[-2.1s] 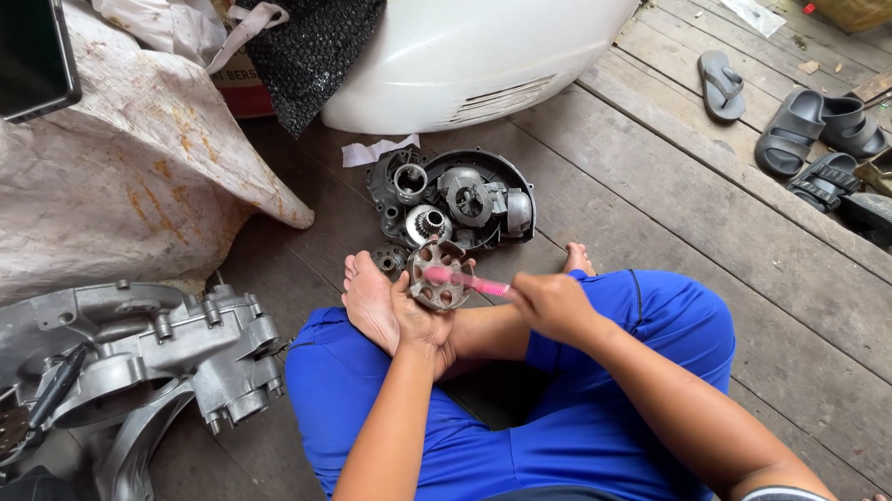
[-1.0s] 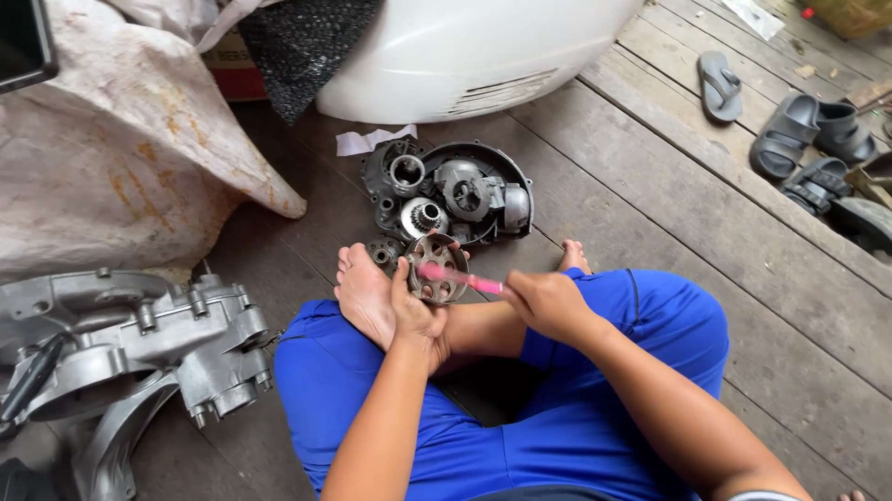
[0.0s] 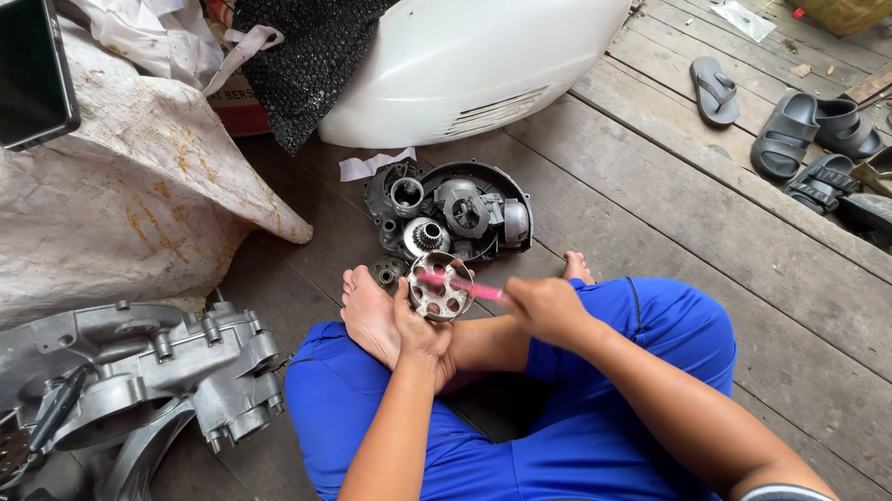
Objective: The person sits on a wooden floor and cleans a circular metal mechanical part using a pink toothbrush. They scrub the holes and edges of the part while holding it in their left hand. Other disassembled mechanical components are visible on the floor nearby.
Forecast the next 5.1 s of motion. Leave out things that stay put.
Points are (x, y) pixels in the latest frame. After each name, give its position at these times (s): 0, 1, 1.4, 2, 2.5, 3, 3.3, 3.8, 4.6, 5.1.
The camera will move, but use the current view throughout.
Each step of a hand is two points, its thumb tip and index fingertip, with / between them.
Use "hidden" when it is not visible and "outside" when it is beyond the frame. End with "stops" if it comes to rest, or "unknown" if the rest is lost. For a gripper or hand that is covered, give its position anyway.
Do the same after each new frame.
pink toothbrush: (475, 289) (489, 282) (482, 290) (470, 304) (496, 286) (501, 300) (501, 280) (480, 297) (493, 292) (505, 284)
left hand: (402, 265)/(431, 256) (407, 281)/(409, 261) (394, 279)/(412, 270) (392, 271)/(428, 257) (396, 273)/(418, 261) (423, 275)/(428, 248) (404, 267)/(425, 261) (399, 258)/(426, 262) (411, 273)/(427, 273) (422, 272)/(431, 252)
right hand: (500, 296)/(515, 302) (510, 298)/(527, 306) (509, 302)/(523, 311) (499, 304)/(510, 307) (527, 304)/(537, 305) (530, 303)/(540, 302) (527, 298)/(535, 300) (508, 304)/(516, 306) (525, 296)/(530, 299) (534, 292)/(530, 294)

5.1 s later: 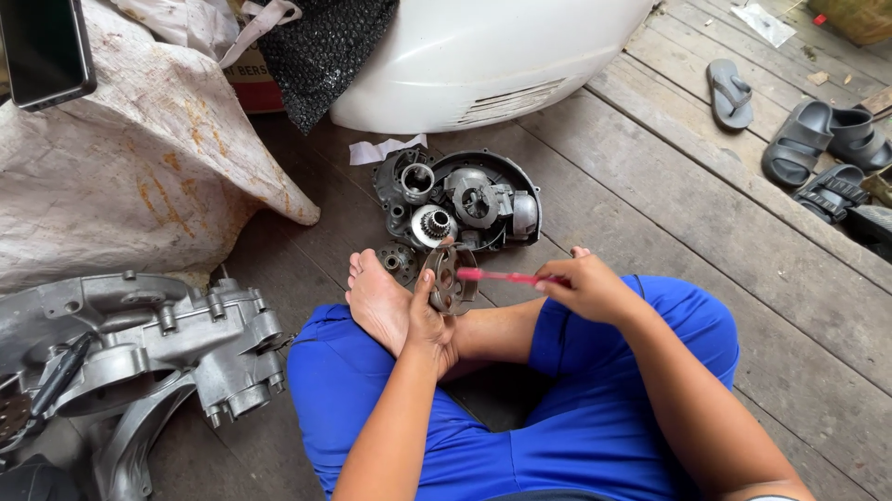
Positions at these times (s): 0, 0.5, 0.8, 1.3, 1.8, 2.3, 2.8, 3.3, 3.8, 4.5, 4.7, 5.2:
round perforated metal clutch basket: (452, 278) (468, 282) (468, 282) (475, 284) (484, 287) (497, 295) (495, 295) (471, 287) stops
pink toothbrush: (511, 277) (521, 268) (529, 254) (536, 251) (538, 251) (531, 264) (524, 269) (523, 258) (527, 254) (520, 269) (522, 276) (515, 288)
left hand: (429, 260)/(439, 241) (459, 280)/(450, 237) (462, 287)/(452, 240) (473, 287)/(465, 245) (501, 305)/(475, 252) (525, 324)/(492, 260) (522, 324)/(491, 260) (457, 277)/(464, 246) (443, 260)/(476, 259) (435, 261)/(467, 264) (436, 257)/(464, 255) (433, 261)/(467, 262)
right hand: (540, 286)/(536, 288) (535, 262)/(539, 258) (548, 237)/(547, 242) (557, 230)/(552, 239) (560, 230)/(557, 236) (550, 234)/(549, 240) (541, 239)/(541, 242) (546, 231)/(543, 238) (548, 231)/(544, 238) (543, 260)/(544, 257) (539, 272)/(539, 269) (521, 294)/(522, 288)

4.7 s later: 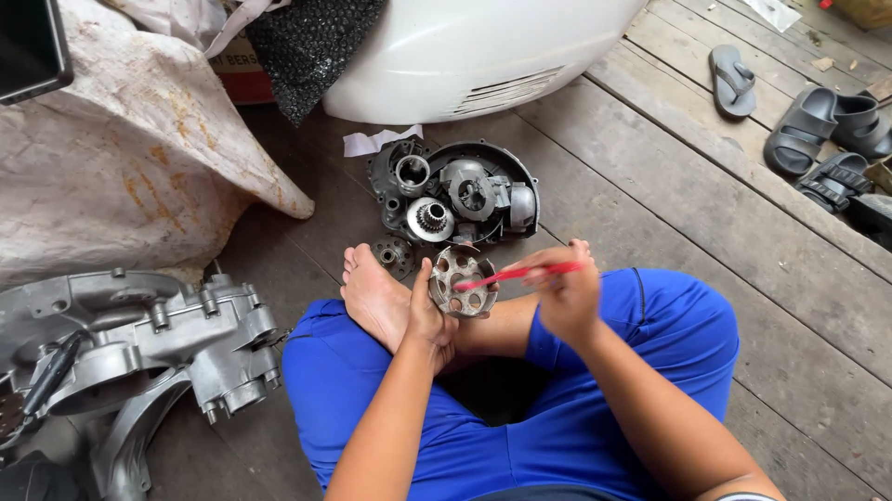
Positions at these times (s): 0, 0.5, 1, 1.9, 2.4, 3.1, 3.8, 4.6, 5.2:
pink toothbrush: (517, 274) (509, 287) (518, 280) (505, 298) (499, 310) (518, 307) (519, 276) (521, 271) (518, 269)
left hand: (431, 255)/(459, 253) (428, 259)/(463, 260) (422, 258)/(465, 252) (428, 259)/(468, 253) (431, 249)/(471, 254) (432, 251)/(457, 255) (435, 281)/(446, 234) (438, 278)/(449, 238) (449, 280)/(459, 235)
right hand: (533, 271)/(535, 267) (515, 293)/(517, 287) (523, 287)/(525, 281) (503, 308)/(505, 299) (500, 322)/(501, 311) (523, 327)/(521, 314) (532, 263)/(522, 264) (538, 255)/(529, 257) (535, 252)/(522, 258)

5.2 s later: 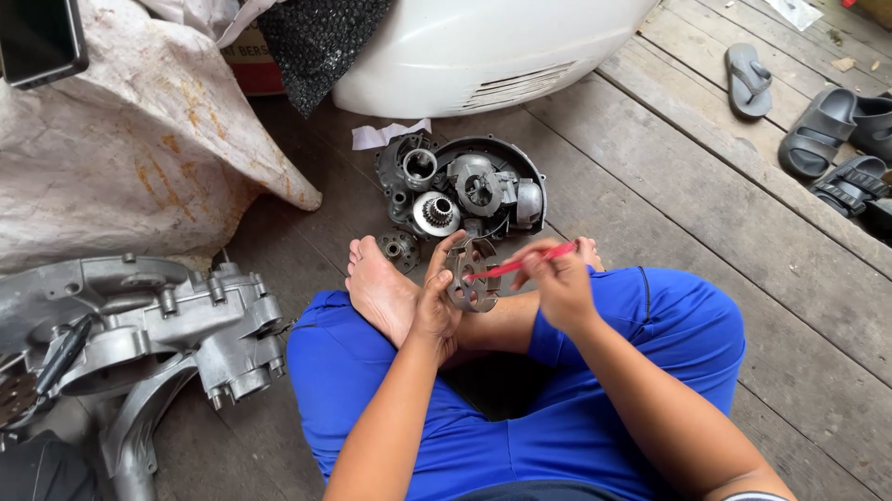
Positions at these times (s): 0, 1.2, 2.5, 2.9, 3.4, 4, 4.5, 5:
round perforated metal clutch basket: (471, 274) (471, 283) (482, 289) (481, 293) (480, 289) (484, 287) stops
pink toothbrush: (521, 263) (536, 259) (536, 279) (530, 274) (526, 267) (553, 247) (535, 255) (553, 247)
left hand: (452, 273)/(463, 228) (434, 254)/(476, 250) (455, 275)/(482, 258) (453, 267)/(483, 262) (462, 279)/(490, 262) (472, 297)/(484, 245) (487, 293)/(473, 237) (504, 308)/(481, 245)
right hand: (539, 246)/(525, 253) (545, 263)/(521, 264) (544, 283)/(520, 282) (528, 275)/(510, 281) (541, 257)/(525, 266) (559, 231)/(535, 247) stops

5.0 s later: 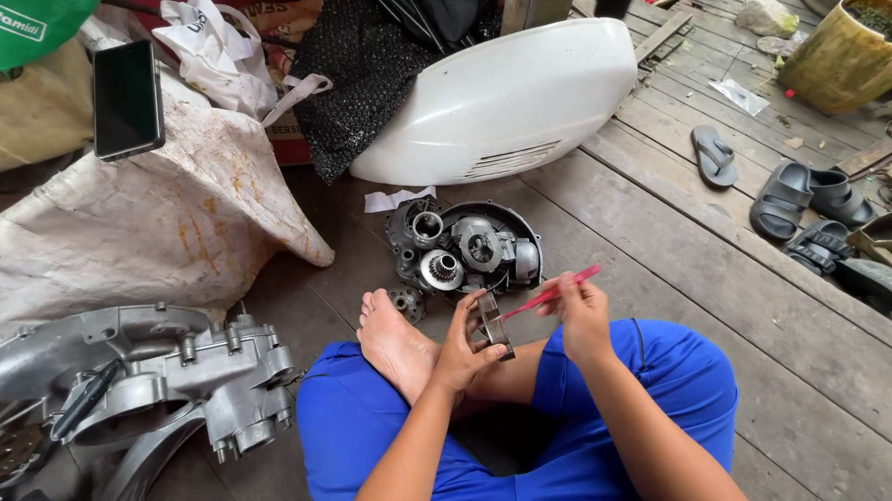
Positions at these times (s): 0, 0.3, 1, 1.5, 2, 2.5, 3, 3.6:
pink toothbrush: (549, 294) (539, 299) (541, 294) (541, 296) (534, 302) (560, 289) (532, 306) (533, 308)
left hand: (505, 350)/(483, 291) (509, 352)/(484, 295) (516, 356)/(488, 299) (517, 357)/(489, 298) (515, 353)/(488, 294) (508, 351)/(480, 292) (468, 328)/(476, 294) (465, 320)/(487, 302)
right hand: (553, 278)/(533, 291) (557, 277)/(537, 291) (548, 275)/(533, 290) (563, 267)/(543, 283) (550, 275)/(534, 290) (579, 268)/(560, 282) (537, 292)/(524, 302) (547, 289)/(532, 301)

